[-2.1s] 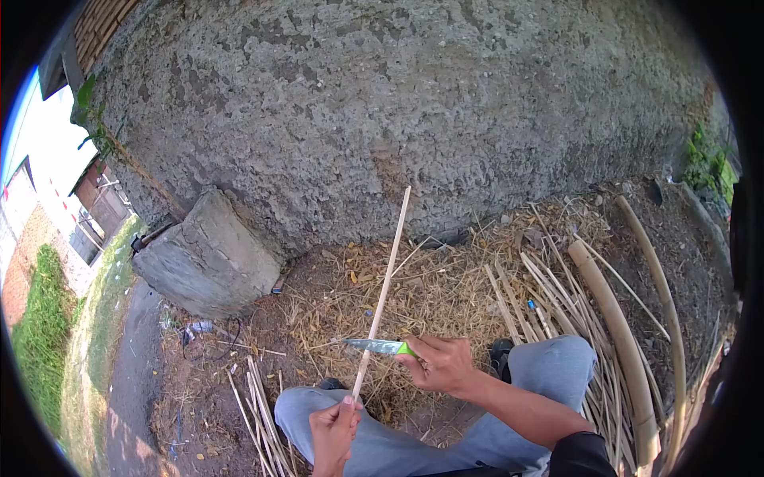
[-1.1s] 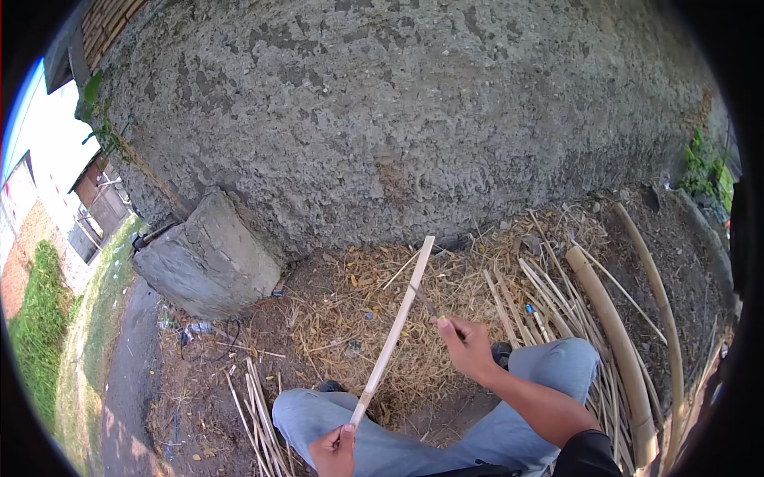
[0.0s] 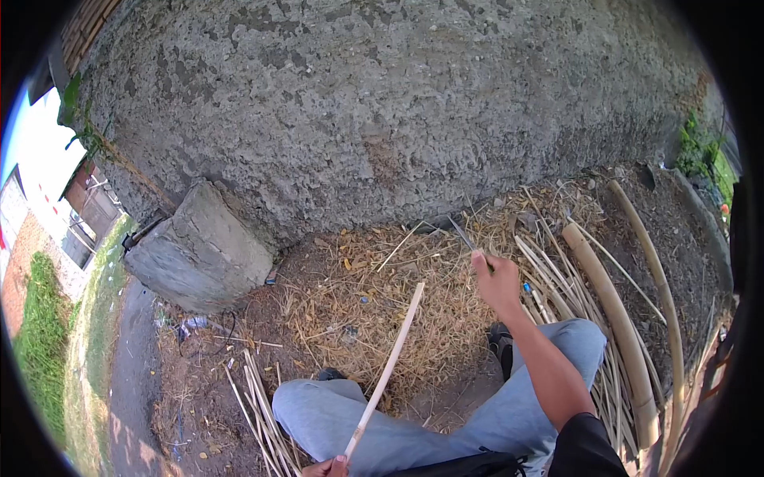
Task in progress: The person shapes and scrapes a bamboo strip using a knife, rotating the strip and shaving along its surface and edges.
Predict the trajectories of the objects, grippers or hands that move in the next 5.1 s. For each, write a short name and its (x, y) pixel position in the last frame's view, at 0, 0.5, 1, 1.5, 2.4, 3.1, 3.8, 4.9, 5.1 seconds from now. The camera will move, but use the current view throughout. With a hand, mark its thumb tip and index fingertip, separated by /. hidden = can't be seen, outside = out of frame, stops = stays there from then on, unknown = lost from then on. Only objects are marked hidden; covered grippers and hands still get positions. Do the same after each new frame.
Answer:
long flat bamboo strip: (363, 423) (363, 382) (367, 361) (369, 372) (367, 402) (355, 387) (374, 331) (375, 293) (374, 293)
knife with green handle: (474, 248) (460, 276) (395, 369) (400, 337) (457, 277) (468, 265) (526, 242) (552, 237) (554, 237)
left hand: (342, 458)/(348, 473) (344, 426)/(347, 430) (351, 420)/(362, 425) (354, 425)/(365, 430) (349, 445)/(353, 446) (340, 433)/(337, 426) (344, 365)/(332, 355) (347, 309)/(333, 300) (350, 310)/(335, 301)
right hand: (476, 253)/(482, 272) (460, 281)/(471, 284) (402, 377)/(403, 364) (401, 347)/(410, 334) (455, 285)/(464, 283) (468, 277)/(475, 280) (504, 235)/(495, 240) (536, 225)/(529, 224) (537, 223)/(530, 225)

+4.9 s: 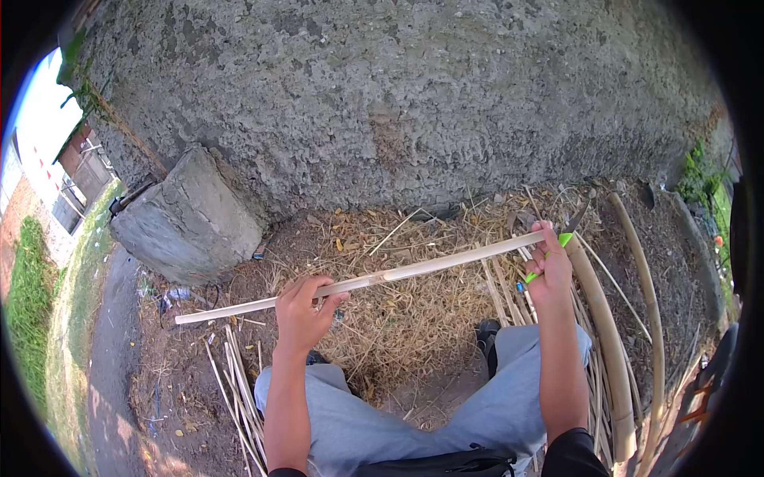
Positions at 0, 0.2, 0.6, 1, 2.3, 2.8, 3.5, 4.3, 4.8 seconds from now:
long flat bamboo strip: (376, 279) (375, 279) (374, 281) (379, 288) (379, 286) (357, 325) (356, 353) (363, 357) (365, 356)
knife with green handle: (563, 240) (565, 240) (569, 241) (571, 241) (562, 238) (400, 327) (386, 358) (391, 354) (401, 327)
left hand: (344, 294)/(330, 283) (347, 295)/(332, 284) (348, 294)/(338, 286) (350, 295)/(342, 290) (356, 304)/(342, 296) (345, 354)/(336, 363) (343, 391)/(351, 396) (349, 398)/(355, 402) (349, 398)/(356, 404)
right hand: (548, 225)/(541, 223) (549, 224)/(543, 224) (556, 221)/(548, 227) (562, 220)/(554, 233) (550, 219)/(542, 228) (403, 335)/(407, 319) (388, 371)/(393, 355) (393, 365)/(401, 347) (396, 343)/(405, 329)

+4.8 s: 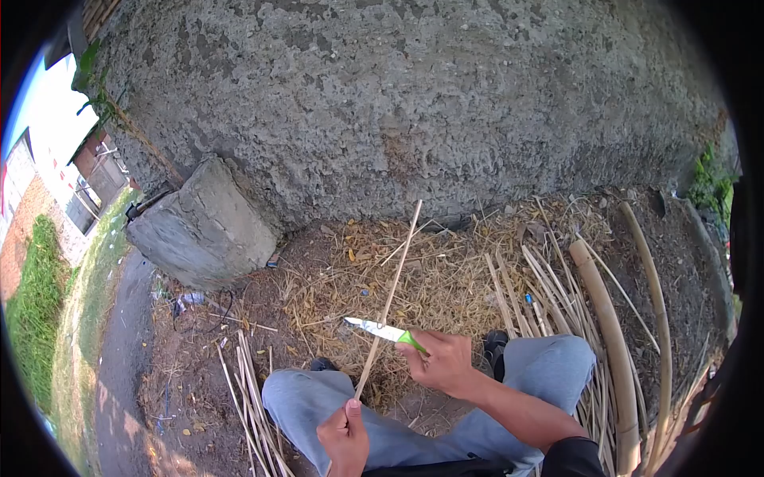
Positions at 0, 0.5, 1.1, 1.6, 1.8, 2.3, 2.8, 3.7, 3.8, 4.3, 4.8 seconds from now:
long flat bamboo strip: (369, 363) (371, 402) (322, 413) (354, 372) (361, 374) (371, 413) (355, 381) (367, 424) (352, 424) (368, 382) (372, 373)
knife with green handle: (402, 336) (451, 278) (460, 278) (382, 381) (382, 384) (451, 282) (389, 371) (462, 275) (472, 268) (382, 394) (387, 378)
left hand: (352, 401)/(358, 408) (343, 439)/(344, 455) (309, 454)/(323, 460) (333, 418)/(348, 435) (338, 417)/(351, 436) (347, 445)/(353, 457) (341, 416)/(356, 430) (339, 457)/(344, 476) (332, 456)/outside (342, 427)/(350, 443) (351, 420)/(362, 436)
right hand: (397, 351)/(407, 338) (447, 286)/(452, 288) (463, 275)/(449, 294) (387, 389)/(388, 369) (383, 394)/(387, 373) (446, 290)/(455, 286) (393, 380)/(399, 368) (458, 279)/(467, 288) (467, 272)/(472, 287) (386, 403)/(391, 389) (391, 387)/(399, 374)

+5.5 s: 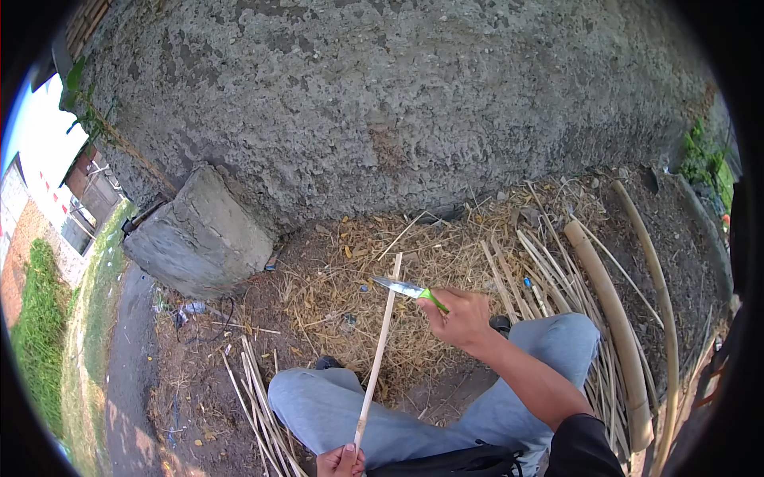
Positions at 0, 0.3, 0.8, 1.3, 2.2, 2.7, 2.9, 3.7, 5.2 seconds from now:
long flat bamboo strip: (365, 409) (344, 423) (362, 373) (377, 358) (377, 382) (360, 406) (356, 402) (363, 402) (366, 368)
knife with green handle: (423, 293) (460, 247) (386, 372) (392, 356) (423, 300) (439, 264) (408, 304) (462, 248) (378, 387)
left hand: (349, 443)/(359, 460) (328, 457)/(334, 471) (346, 420)/(356, 438) (361, 400)/(374, 418) (360, 425)/(370, 435) (345, 439)/(356, 455) (341, 432)/(351, 448) (341, 441)/(351, 459) (351, 408)/(364, 424)
right hand: (424, 299)/(431, 295) (457, 252)/(459, 268) (389, 384)/(395, 369) (391, 371)/(400, 354) (418, 311)/(429, 306) (434, 272)/(441, 272) (410, 315)/(415, 310) (460, 256)/(462, 269) (384, 391)/(391, 377)

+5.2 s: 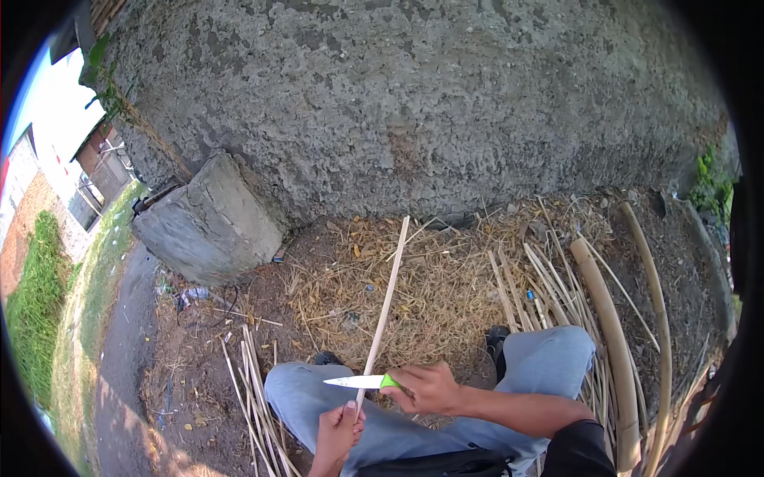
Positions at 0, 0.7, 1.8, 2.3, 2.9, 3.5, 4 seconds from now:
long flat bamboo strip: (370, 364) (370, 375) (368, 380) (372, 381) (357, 381) (353, 379) (316, 361)
knife with green handle: (382, 382) (418, 310) (489, 270) (492, 273) (470, 280) (498, 253) (442, 313)
left hand: (351, 401)/(363, 418) (353, 412)/(361, 427) (334, 410)/(335, 415) (333, 414)/(334, 410) (322, 415)/(322, 409) (314, 412)/(315, 406) (306, 367)/(307, 362)
right hand: (387, 386)/(395, 373) (419, 313)/(428, 310) (463, 274)/(454, 279) (469, 279)/(460, 286) (458, 288)/(466, 278) (485, 266)/(501, 271) (442, 318)/(454, 308)

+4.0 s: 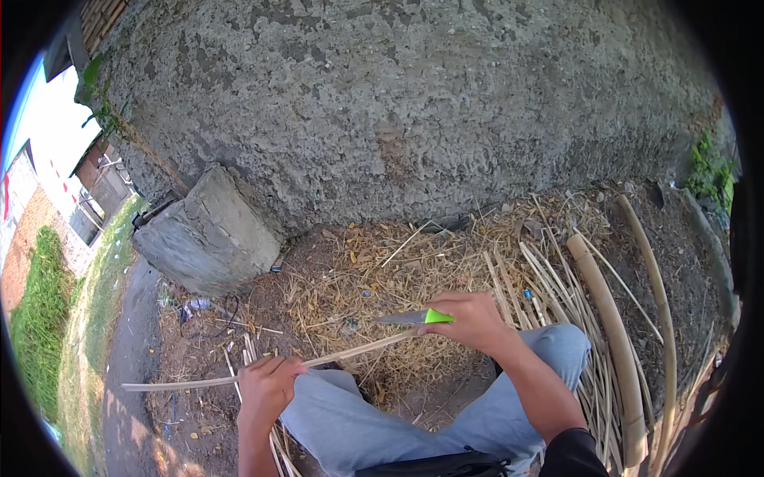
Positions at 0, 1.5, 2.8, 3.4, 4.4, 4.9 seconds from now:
long flat bamboo strip: (304, 365) (452, 193) (528, 197) (523, 197) (467, 209) (465, 228)
knife with green handle: (427, 316) (462, 269) (504, 266) (504, 268) (449, 285) (498, 251)
left hand: (296, 371)/(297, 367) (409, 322)/(413, 314) (313, 432)/(312, 422) (327, 316)/(326, 314) (417, 329)/(409, 321) (408, 334)/(404, 331)
right hand: (427, 321)/(439, 311) (435, 269)/(436, 271) (474, 258)/(474, 258) (472, 261)/(472, 261) (434, 291)/(440, 291) (471, 253)/(468, 255)

